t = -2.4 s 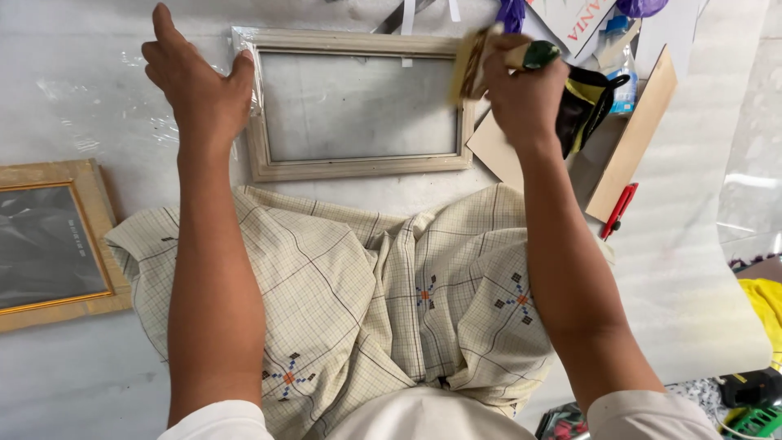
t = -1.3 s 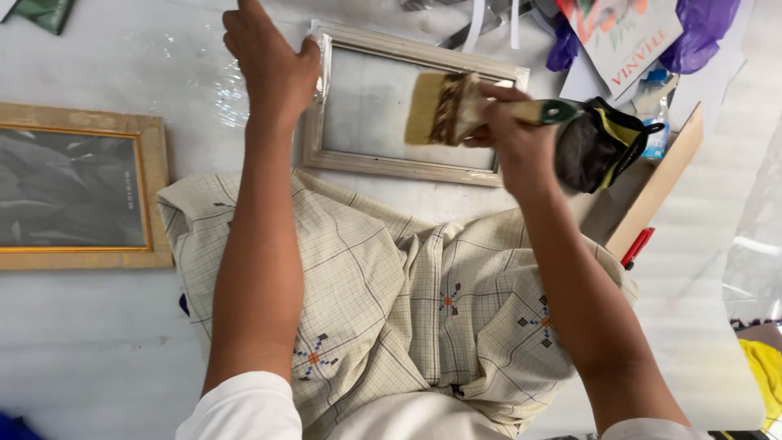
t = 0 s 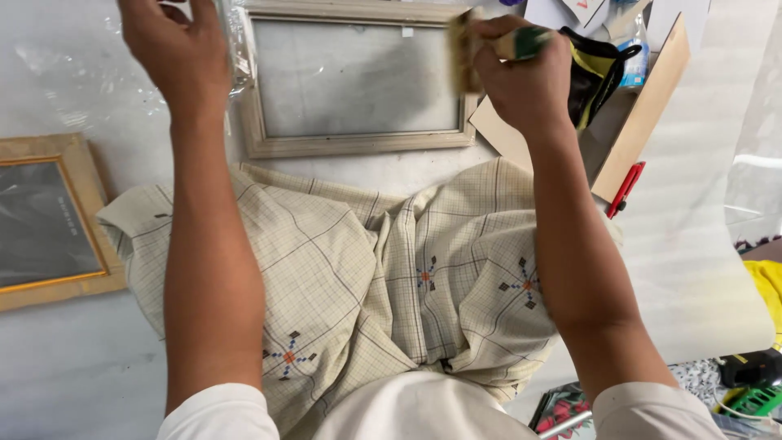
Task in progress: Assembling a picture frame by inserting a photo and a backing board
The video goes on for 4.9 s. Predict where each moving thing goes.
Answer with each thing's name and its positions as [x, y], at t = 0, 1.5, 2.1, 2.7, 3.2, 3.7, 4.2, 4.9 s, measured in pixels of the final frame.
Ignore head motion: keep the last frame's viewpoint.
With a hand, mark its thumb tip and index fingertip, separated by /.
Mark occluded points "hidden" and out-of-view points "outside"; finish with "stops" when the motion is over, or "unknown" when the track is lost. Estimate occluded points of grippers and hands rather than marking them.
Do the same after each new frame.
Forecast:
wide paintbrush with green-tipped handle: [477, 51] [475, 83] [440, 62] [278, 64] [415, 74] [400, 91] [444, 96] [292, 79]
right hand: [482, 54]/[477, 36] [485, 64]/[478, 53] [469, 44]/[460, 27] [290, 55]/[283, 37] [431, 63]/[424, 45] [406, 82]/[404, 68] [461, 78]/[458, 64] [294, 60]/[290, 47]

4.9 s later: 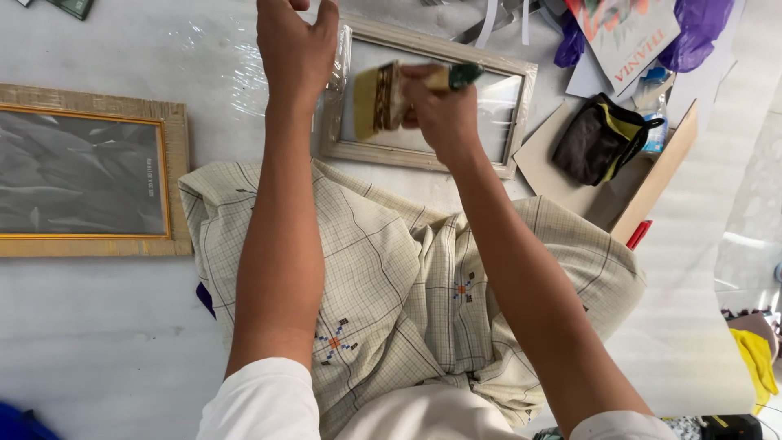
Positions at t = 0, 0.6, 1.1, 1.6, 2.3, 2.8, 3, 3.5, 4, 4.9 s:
wide paintbrush with green-tipped handle: [396, 97] [537, 82] [480, 82] [458, 115] [542, 93] [457, 119] [449, 81] [401, 59] [511, 95] [500, 104]
right hand: [405, 82]/[400, 71] [549, 68]/[548, 63] [496, 73]/[493, 61] [473, 103]/[470, 94] [549, 111]/[543, 90] [478, 118]/[461, 105] [461, 96]/[450, 82] [400, 63]/[395, 61] [522, 100]/[516, 85] [517, 113]/[508, 97]

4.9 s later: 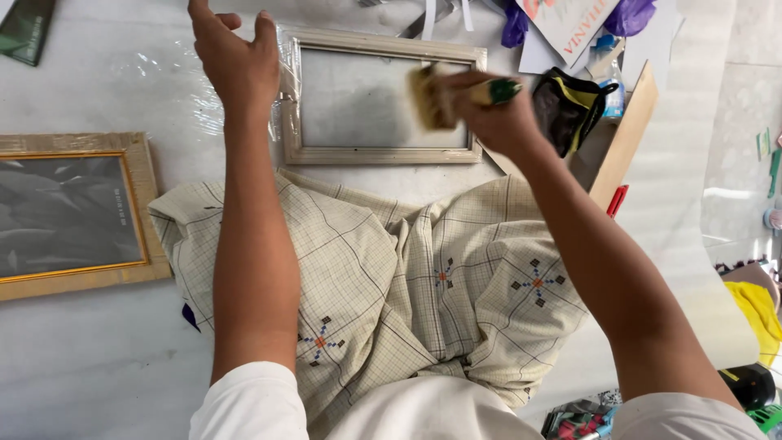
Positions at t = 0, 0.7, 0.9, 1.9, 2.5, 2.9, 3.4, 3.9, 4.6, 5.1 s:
wide paintbrush with green-tipped handle: [442, 95] [371, 94] [454, 69] [409, 81] [493, 57] [476, 83] [475, 98] [340, 109] [336, 85] [483, 87]
left hand: [262, 21]/outside [257, 14]/outside [256, 15]/outside [256, 18]/outside [258, 14]/outside [255, 13]/outside [244, 4]/[220, 8] [241, 8]/[217, 13] [247, 6]/outside [256, 10]/outside
right hand: [460, 101]/[449, 87] [385, 80]/[382, 72] [465, 59]/[462, 56] [427, 74]/[423, 61] [494, 55]/[487, 51] [500, 57]/[497, 56] [483, 95]/[481, 83] [354, 103]/[347, 91] [359, 72]/[352, 61] [491, 93]/[485, 80]

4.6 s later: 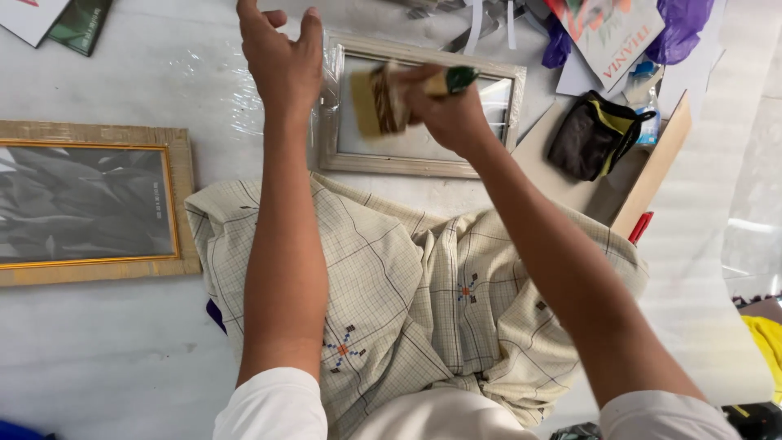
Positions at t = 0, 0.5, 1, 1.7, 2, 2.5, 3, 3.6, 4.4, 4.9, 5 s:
wide paintbrush with green-tipped handle: [393, 98] [528, 105] [545, 88] [569, 145] [590, 156] stops
plywood backing board: [653, 165] [653, 165] [653, 165] [653, 165] [653, 165] [653, 165] [653, 165] [653, 165] [624, 169] outside outside
left hand: [310, 14]/outside [315, 17]/outside [327, 23]/outside [332, 28]/outside [382, 76]/[355, 30] [468, 236]/[456, 230] [482, 263]/[471, 256] [477, 270]/[474, 259] [472, 226]/[452, 195] [472, 149]/[441, 90] [434, 99]/[399, 47]
right hand: [411, 84]/[405, 72] [538, 112]/[533, 99] [557, 95]/[552, 82] [585, 120]/[615, 86] [554, 108]/[578, 82] [480, 201]/[482, 176] [493, 240]/[493, 223] [537, 416]/[541, 415] [574, 218]/[604, 211] outside/[779, 218] outside

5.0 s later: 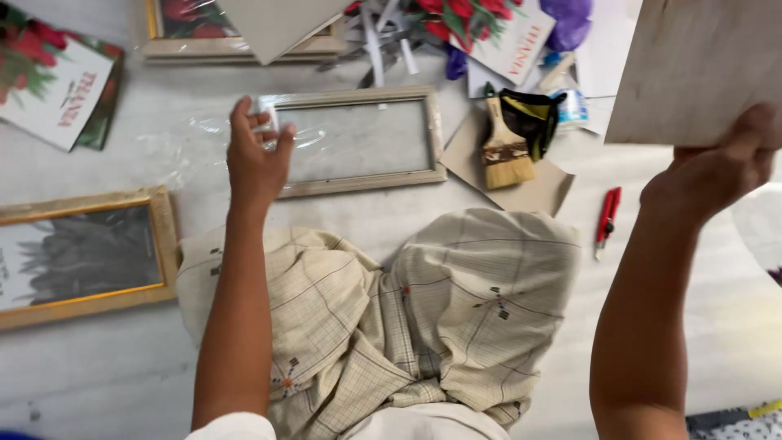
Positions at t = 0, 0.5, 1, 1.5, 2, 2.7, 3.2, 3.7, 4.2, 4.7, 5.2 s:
plywood backing board: [699, 64] [600, 23] [599, 53] [569, 64] [549, 73] stops
tulip photo card with gray cardboard back: [279, 22] [279, 22] [279, 22] [279, 22] outside [339, 99] [326, 93] [245, 169] [263, 189] [350, 215] [392, 269]
left hand: [290, 133]/[246, 102] [232, 101]/[210, 93] [257, 102]/[236, 91] [247, 95]/[227, 88] [239, 89]/[224, 87] [224, 86]/[275, 85] [170, 115]/[243, 88] [222, 96]/[249, 110] [261, 96]/[270, 131] [227, 94]/[268, 104] [373, 201]/[374, 215]
right hand: [762, 116]/[754, 94] [654, 56]/[643, 50] [612, 120]/[605, 98] [576, 73]/[606, 66] [284, 35]/[291, 62] [425, 110]/[414, 106] [448, 97]/[437, 80] [361, 150]/[344, 140] [340, 167]/[342, 178] [396, 165]/[397, 167] [393, 208]/[392, 211]

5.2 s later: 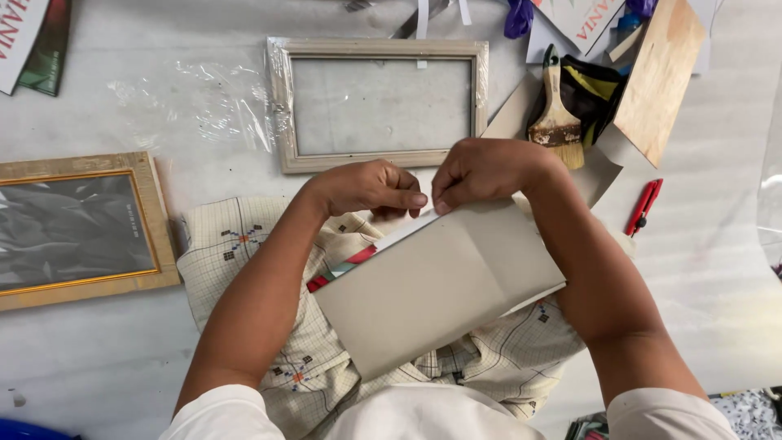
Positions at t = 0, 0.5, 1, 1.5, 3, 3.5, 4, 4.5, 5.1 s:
tulip photo card with gray cardboard back: [437, 279] [442, 233] [469, 163] [428, 28] outside [379, 73] [392, 103] stops
left hand: [420, 200]/[416, 212] [411, 188]/[405, 191] [333, 111]/[330, 117] [292, 79]/[329, 36] [323, 72]/[336, 78] [287, 119]/[290, 130] [384, 185]/[364, 134] [389, 186]/[365, 129] [384, 146]/[372, 76]
right hand: [442, 209]/[439, 211] [482, 138]/[480, 143] [565, 64]/[562, 66] [548, 34]/[537, 44] [505, 39]/[498, 53] [457, 114]/[465, 111] [454, 133]/[474, 115] [424, 162]/[421, 131] [426, 155]/[421, 136]

